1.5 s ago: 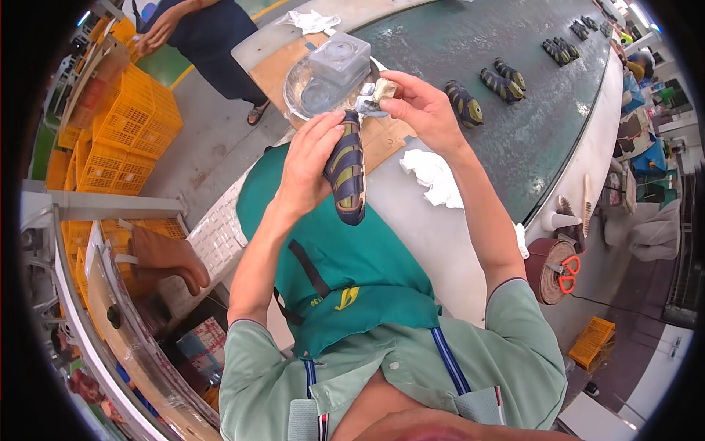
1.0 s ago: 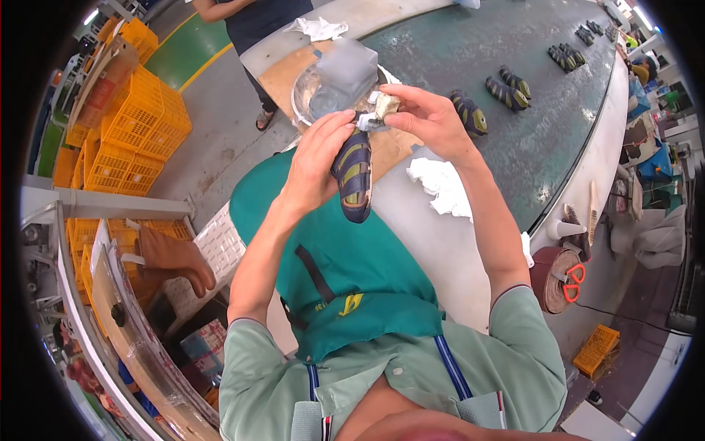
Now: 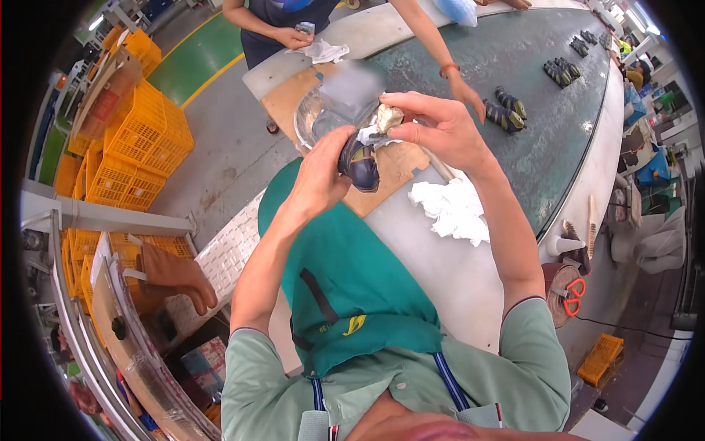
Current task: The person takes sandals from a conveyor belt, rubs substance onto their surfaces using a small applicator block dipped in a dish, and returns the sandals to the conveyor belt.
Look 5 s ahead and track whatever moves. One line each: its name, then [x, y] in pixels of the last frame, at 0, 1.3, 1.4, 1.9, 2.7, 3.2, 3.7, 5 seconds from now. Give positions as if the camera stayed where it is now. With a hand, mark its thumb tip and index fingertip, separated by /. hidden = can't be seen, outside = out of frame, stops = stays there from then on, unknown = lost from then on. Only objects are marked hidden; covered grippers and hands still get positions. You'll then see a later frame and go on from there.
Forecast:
small applicator block with cloth tip: [382, 122] [378, 113] [373, 120] [355, 146] [328, 157] [298, 173] [287, 188] hidden
navy and olive sandal: [359, 161] [345, 181] [339, 176] [328, 164] [283, 163] [228, 178] [224, 297] hidden
left hand: [344, 175]/[356, 132] [343, 191]/[356, 158] [332, 176]/[351, 154] [318, 151]/[337, 146] [252, 162]/[294, 153] [263, 200]/[239, 170] [228, 294]/[230, 292] unknown
right hand: [396, 135]/[383, 101] [392, 128]/[380, 97] [387, 133]/[376, 102] [369, 157]/[354, 125] [337, 172]/[335, 135] [301, 179]/[302, 160] [289, 187]/[289, 179] unknown

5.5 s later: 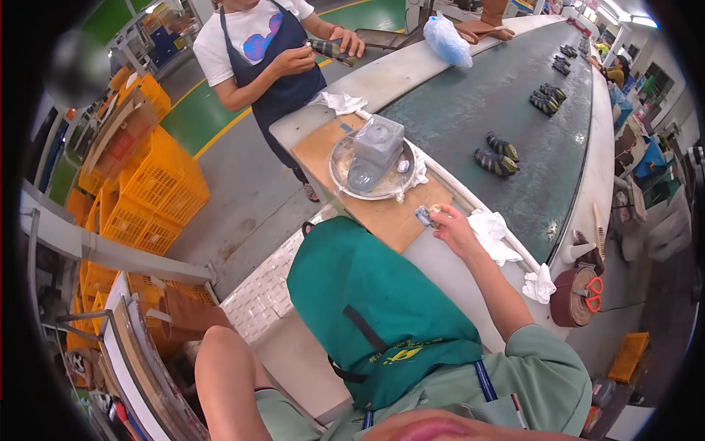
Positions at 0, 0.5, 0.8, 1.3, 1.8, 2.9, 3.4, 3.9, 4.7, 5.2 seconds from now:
small applicator block with cloth tip: hidden [456, 216] [476, 223] [479, 230] [480, 234] [390, 187] [366, 168] [383, 174] [433, 172] [438, 171]
navy and olive sandal: [496, 163] [496, 163] [496, 163] [496, 163] [491, 167] [369, 241] [364, 239] [373, 240] [412, 229] [418, 231]

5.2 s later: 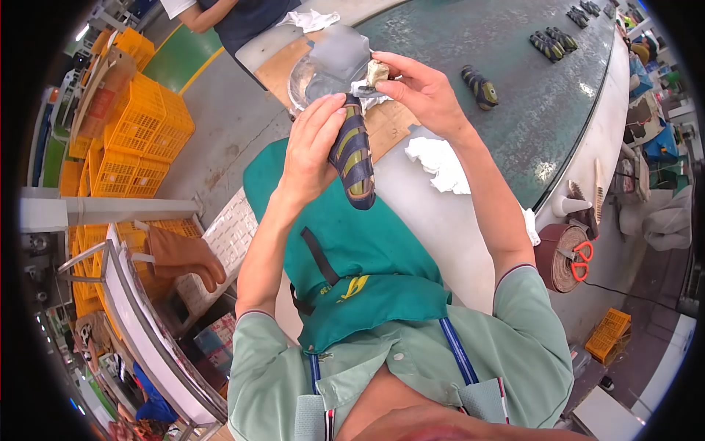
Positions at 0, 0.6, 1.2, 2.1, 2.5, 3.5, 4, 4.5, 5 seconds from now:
small applicator block with cloth tip: [372, 78] [366, 91] [349, 105] [351, 96] [346, 101] [357, 118] [330, 135] [317, 135] [321, 141]
navy and olive sandal: [337, 150] [344, 154] [333, 145] [334, 151] [316, 164] [288, 142] [284, 147] [249, 148] [235, 223]
right hand: [384, 86]/[376, 58] [380, 100]/[368, 69] [366, 114]/[351, 83] [368, 106]/[352, 73] [363, 112]/[349, 82] [366, 128]/[360, 91] [341, 147]/[335, 112] [323, 139]/[327, 121] [328, 144]/[327, 125]

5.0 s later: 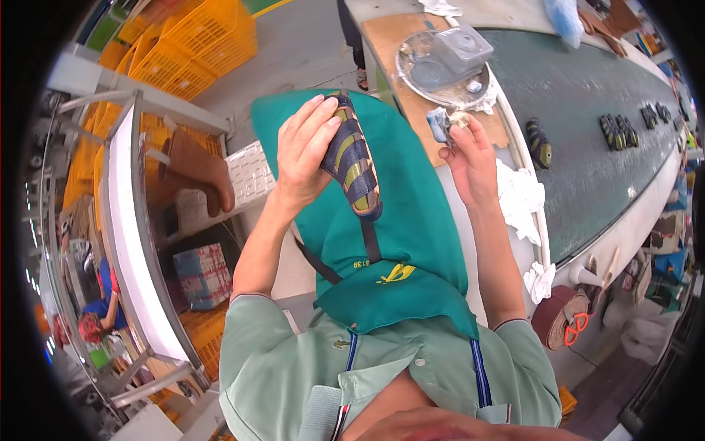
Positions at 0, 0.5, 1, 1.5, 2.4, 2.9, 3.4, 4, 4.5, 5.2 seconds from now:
small applicator block with cloth tip: [448, 122] [435, 130] [436, 108] [495, 151] [517, 193] [519, 192] [516, 189] [481, 115] [428, 67] [487, 101]
navy and olive sandal: [351, 158] [262, 202] hidden hidden hidden hidden hidden hidden hidden hidden
navy and olive sandal: [539, 143] [539, 143] [539, 143] [539, 143] [531, 143] [559, 144] [461, 160] [413, 148] [412, 146] [419, 145]
left hand: [348, 140]/[338, 117] [275, 199]/[269, 198] [164, 259]/[162, 262] [288, 136]/[281, 132] [546, 162]/[538, 137] [562, 145]/[552, 128] [461, 170]/[472, 160] [417, 169]/[428, 148] [418, 164]/[426, 145] [429, 162]/[435, 145]
right hand: [458, 129]/[458, 111] [445, 130]/[445, 121] [446, 116]/[443, 111] [502, 156]/[502, 146] [525, 196]/[515, 182] [528, 196]/[517, 181] [523, 193]/[517, 182] [489, 118]/[485, 109] [430, 72]/[437, 61] [495, 102]/[493, 101]

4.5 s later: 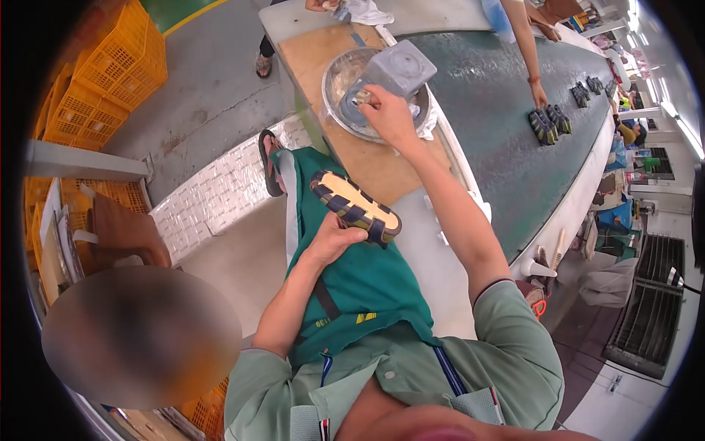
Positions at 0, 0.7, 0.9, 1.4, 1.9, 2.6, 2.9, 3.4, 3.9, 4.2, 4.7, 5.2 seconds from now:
small applicator block with cloth tip: [361, 98] [437, 144] [473, 164] [533, 187] [527, 185] [514, 205] [512, 215] [504, 231] [502, 227] [502, 213] [504, 211] [479, 234]
navy and olive sandal: [355, 207] [360, 206] [383, 189] [459, 223] [456, 233] [447, 232] [440, 220] [423, 210] [415, 203] [422, 220] [423, 251] [412, 236]
left hand: [367, 235]/[371, 204] [380, 233]/[381, 204] [412, 230]/[405, 194] [459, 215]/[505, 205] [457, 224]/[501, 217] [450, 219]/[492, 212] [436, 210]/[481, 202] [408, 205]/[456, 191] [408, 230]/[431, 183] [429, 272]/[438, 205] [449, 283]/[444, 221] [439, 242]/[436, 215]
right hand: [364, 106]/[371, 89] [446, 144]/[443, 140] [483, 167]/[478, 159] [534, 199]/[541, 168] [527, 198]/[540, 169] [516, 217]/[527, 188] [516, 227]/[526, 196] [505, 242]/[518, 214] [503, 238]/[516, 211] [502, 228]/[516, 198] [501, 224]/[516, 200] [481, 244]/[495, 222]

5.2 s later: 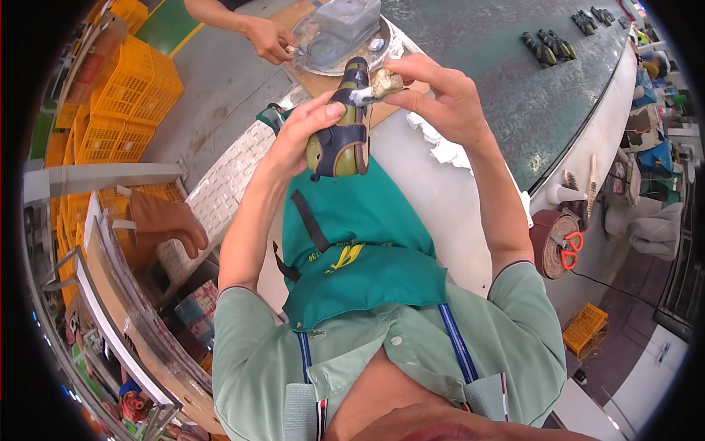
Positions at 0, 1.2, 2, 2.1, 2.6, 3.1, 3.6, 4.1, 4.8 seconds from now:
small applicator block with cloth tip: [379, 86] [352, 92] [275, 120] [266, 126] [287, 115] [309, 105] [420, 105] [443, 125] [274, 97]
navy and olive sandal: [343, 121] [303, 101] [226, 212] [227, 242] hidden hidden hidden hidden hidden
left hand: [340, 105]/[359, 96] [267, 90]/[314, 89] [228, 209]/[230, 206] [226, 236]/[228, 236] [157, 300]/[158, 315] [272, 146]/[267, 141] [213, 261]/[209, 256] [256, 116]/[249, 102] [178, 172]/[175, 166]
right hand: [394, 101]/[385, 67] [363, 106]/[362, 73] [281, 119]/[280, 112] [273, 125]/[271, 117] [242, 143]/[238, 132] [319, 103]/[317, 93] [435, 110]/[433, 105] [457, 127]/[455, 124] [281, 94]/[279, 89]

